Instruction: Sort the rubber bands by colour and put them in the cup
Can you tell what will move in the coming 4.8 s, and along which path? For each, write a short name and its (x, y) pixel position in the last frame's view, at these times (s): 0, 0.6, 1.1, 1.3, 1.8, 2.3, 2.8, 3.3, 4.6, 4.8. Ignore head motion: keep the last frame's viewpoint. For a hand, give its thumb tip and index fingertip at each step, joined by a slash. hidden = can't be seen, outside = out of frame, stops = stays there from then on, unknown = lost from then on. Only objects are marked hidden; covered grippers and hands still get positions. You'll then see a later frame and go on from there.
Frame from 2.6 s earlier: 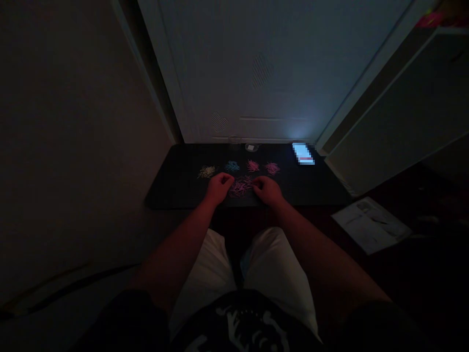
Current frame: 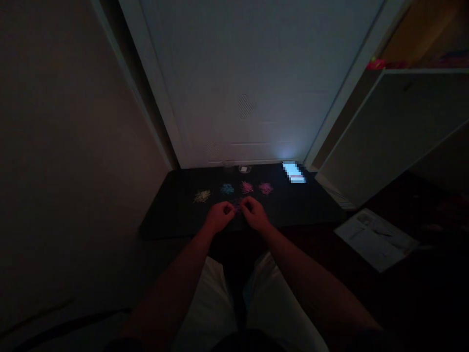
left hand: (234, 211)/(234, 213) (235, 210)/(234, 213) (234, 211)/(234, 213) (235, 210)/(233, 213) (236, 209)/(234, 212) (236, 209)/(234, 212) (235, 210)/(235, 212) (236, 210)/(234, 212) (227, 202)/(228, 205) (230, 204)/(230, 206)
right hand: (242, 208)/(241, 207) (239, 209)/(238, 210) (240, 208)/(238, 207) (253, 201)/(251, 199) (275, 194)/(269, 193) (274, 195)/(268, 194) (240, 208)/(238, 207) (267, 193)/(267, 193) (257, 202)/(256, 200) (242, 207)/(246, 202)

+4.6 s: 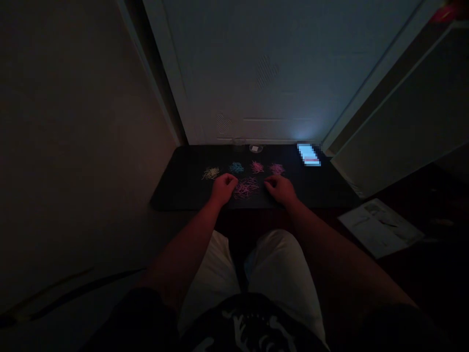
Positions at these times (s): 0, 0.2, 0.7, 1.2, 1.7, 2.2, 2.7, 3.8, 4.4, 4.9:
left hand: (236, 181)/(236, 183) (239, 183)/(238, 185) (237, 181)/(237, 183) (248, 188)/(247, 186) (249, 190)/(248, 186) (246, 186)/(246, 186) stops
right hand: (266, 183)/(265, 181) (251, 187)/(254, 183) (251, 184)/(251, 185) (249, 186)/(247, 187) (251, 184)/(250, 185) (252, 183)/(251, 184) (255, 179)/(256, 187) (249, 186)/(250, 192) (249, 187)/(249, 192) (249, 187)/(248, 186)

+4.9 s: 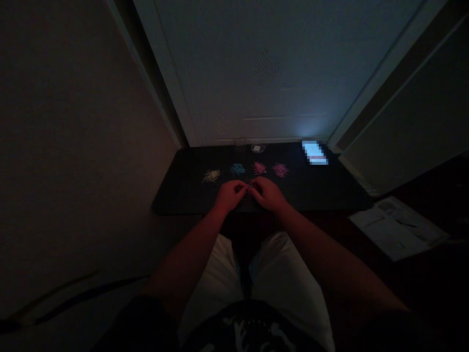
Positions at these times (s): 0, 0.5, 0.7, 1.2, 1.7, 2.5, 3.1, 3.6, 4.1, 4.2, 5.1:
left hand: (246, 188)/(247, 188) (246, 188)/(246, 189) (246, 189)/(246, 189) (245, 187)/(245, 188) (246, 188)/(246, 189) (246, 188)/(246, 189) (245, 188)/(245, 184) (245, 188)/(245, 189) (236, 184)/(236, 179) (237, 186)/(238, 177) (235, 188)/(238, 175)
right hand: (251, 189)/(250, 187) (249, 191)/(247, 187) (250, 189)/(249, 189) (252, 186)/(251, 187) (251, 188)/(249, 189) (253, 186)/(251, 188) (253, 187)/(251, 188) (253, 187)/(251, 189) (270, 175)/(267, 176) (278, 171)/(275, 173) (275, 177)/(271, 171)

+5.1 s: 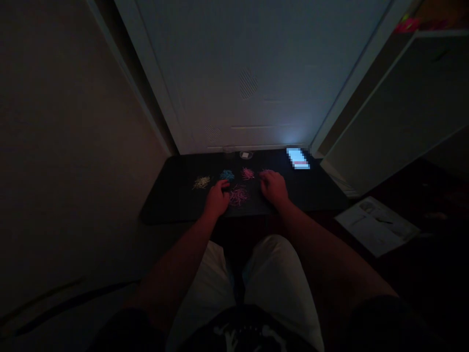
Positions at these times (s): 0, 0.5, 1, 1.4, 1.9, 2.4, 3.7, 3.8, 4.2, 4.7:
left hand: (225, 194)/(227, 181) (229, 194)/(232, 188) (230, 195)/(233, 189) (231, 194)/(232, 186) (223, 190)/(227, 185) (227, 189)/(229, 185) (226, 191)/(232, 187) stops
right hand: (262, 182)/(259, 176) (241, 187)/(236, 187) (245, 184)/(244, 185) (245, 185)/(244, 186) (269, 177)/(268, 177) (270, 179)/(269, 177) (243, 195)/(242, 196) (245, 193)/(243, 194) (266, 178)/(265, 178) (259, 186)/(258, 175)

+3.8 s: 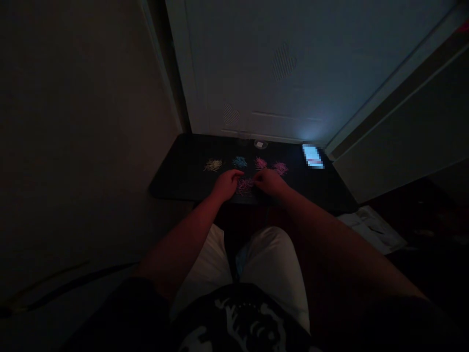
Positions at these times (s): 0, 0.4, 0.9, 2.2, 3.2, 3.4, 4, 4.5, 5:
left hand: (237, 177)/(244, 174) (238, 178)/(244, 176) (237, 179)/(243, 177) (231, 175)/(234, 172) (234, 177)/(241, 174) (240, 180)/(246, 175) (242, 182)/(247, 178) stops
right hand: (255, 182)/(253, 182) (278, 170)/(277, 170) (272, 177)/(272, 166) (246, 183)/(243, 183) (269, 182)/(262, 176) (258, 188)/(252, 180) (278, 180)/(272, 175) (256, 192)/(254, 185) (254, 179)/(250, 180)

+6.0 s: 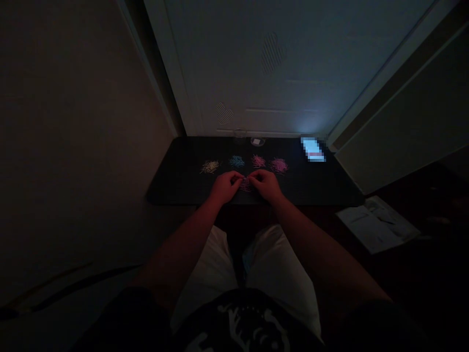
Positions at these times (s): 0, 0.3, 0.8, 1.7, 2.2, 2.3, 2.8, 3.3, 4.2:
left hand: (241, 180)/(244, 179) (241, 180)/(244, 179) (236, 178)/(242, 177) (222, 174)/(227, 169) (223, 174)/(228, 169) (223, 174)/(229, 169) (223, 174)/(229, 171) (225, 174)/(230, 170) (245, 184)/(248, 181)
right hand: (249, 179)/(249, 180) (251, 178)/(251, 179) (241, 187)/(245, 175) (236, 186)/(236, 186) (257, 177)/(254, 174) (249, 191)/(249, 175) (244, 189)/(249, 191) (245, 180)/(251, 186) (256, 184)/(251, 177)

